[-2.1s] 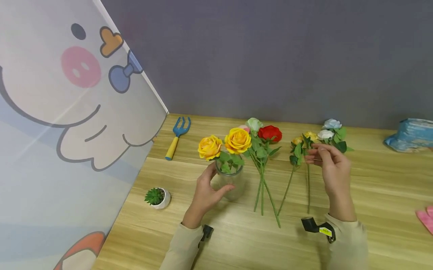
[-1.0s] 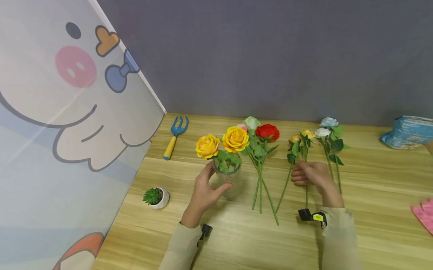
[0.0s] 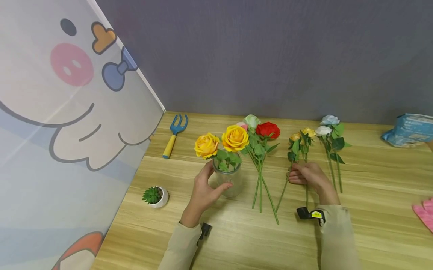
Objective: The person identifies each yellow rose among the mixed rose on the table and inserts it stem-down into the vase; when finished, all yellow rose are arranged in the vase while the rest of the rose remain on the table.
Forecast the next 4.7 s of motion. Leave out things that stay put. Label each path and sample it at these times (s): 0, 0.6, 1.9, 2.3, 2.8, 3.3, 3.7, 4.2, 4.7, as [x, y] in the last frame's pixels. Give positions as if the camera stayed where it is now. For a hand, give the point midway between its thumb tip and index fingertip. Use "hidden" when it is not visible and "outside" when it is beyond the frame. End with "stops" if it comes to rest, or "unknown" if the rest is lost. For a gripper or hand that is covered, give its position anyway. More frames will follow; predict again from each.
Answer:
yellow rose: [294, 157] [295, 156] [298, 149] [302, 146] [309, 143] [324, 141] [336, 141] [351, 145] [361, 147]
right hand: [294, 170] [296, 169] [297, 163] [300, 159] [306, 154] [315, 150] [325, 148] [339, 148] [348, 149]

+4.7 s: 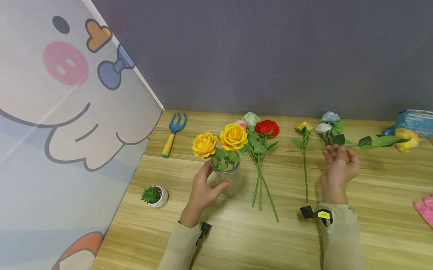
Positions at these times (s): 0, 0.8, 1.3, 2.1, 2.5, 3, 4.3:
yellow rose: [362, 144] [375, 143] [380, 141] [380, 144] [370, 146] [355, 149] [333, 163]
right hand: [348, 147] [364, 143] [366, 140] [360, 144] [350, 148] [335, 151] [300, 162]

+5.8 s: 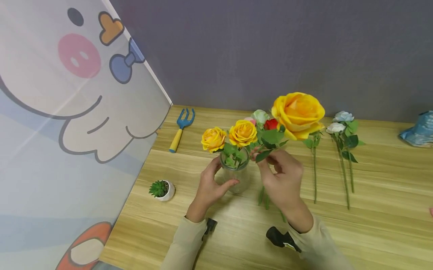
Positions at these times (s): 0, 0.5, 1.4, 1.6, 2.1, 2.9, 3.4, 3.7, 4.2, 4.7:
yellow rose: [273, 140] [243, 149] stops
yellow rose: [314, 149] [314, 149] [314, 149] [314, 149] [314, 149] [315, 149] [314, 148] [315, 144] [319, 141] [323, 139]
right hand: [257, 152] [257, 165] [343, 146] [334, 150] [324, 159] [319, 163] [319, 164] [318, 160] [318, 157] [320, 154]

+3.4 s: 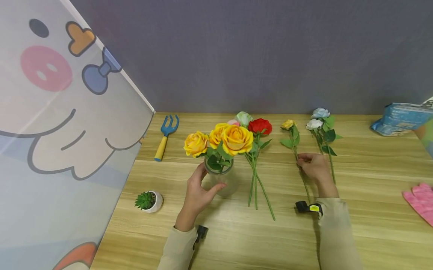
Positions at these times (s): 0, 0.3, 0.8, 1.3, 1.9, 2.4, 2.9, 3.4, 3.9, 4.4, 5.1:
yellow rose: [295, 146] [296, 142] [299, 139] [303, 137] [304, 134] [313, 135] [325, 135] [335, 135] [340, 134] [349, 131] [353, 128]
right hand: [302, 160] [301, 157] [301, 154] [302, 150] [305, 146] [312, 142] [318, 143] [325, 140] [329, 138] [335, 136] [336, 134]

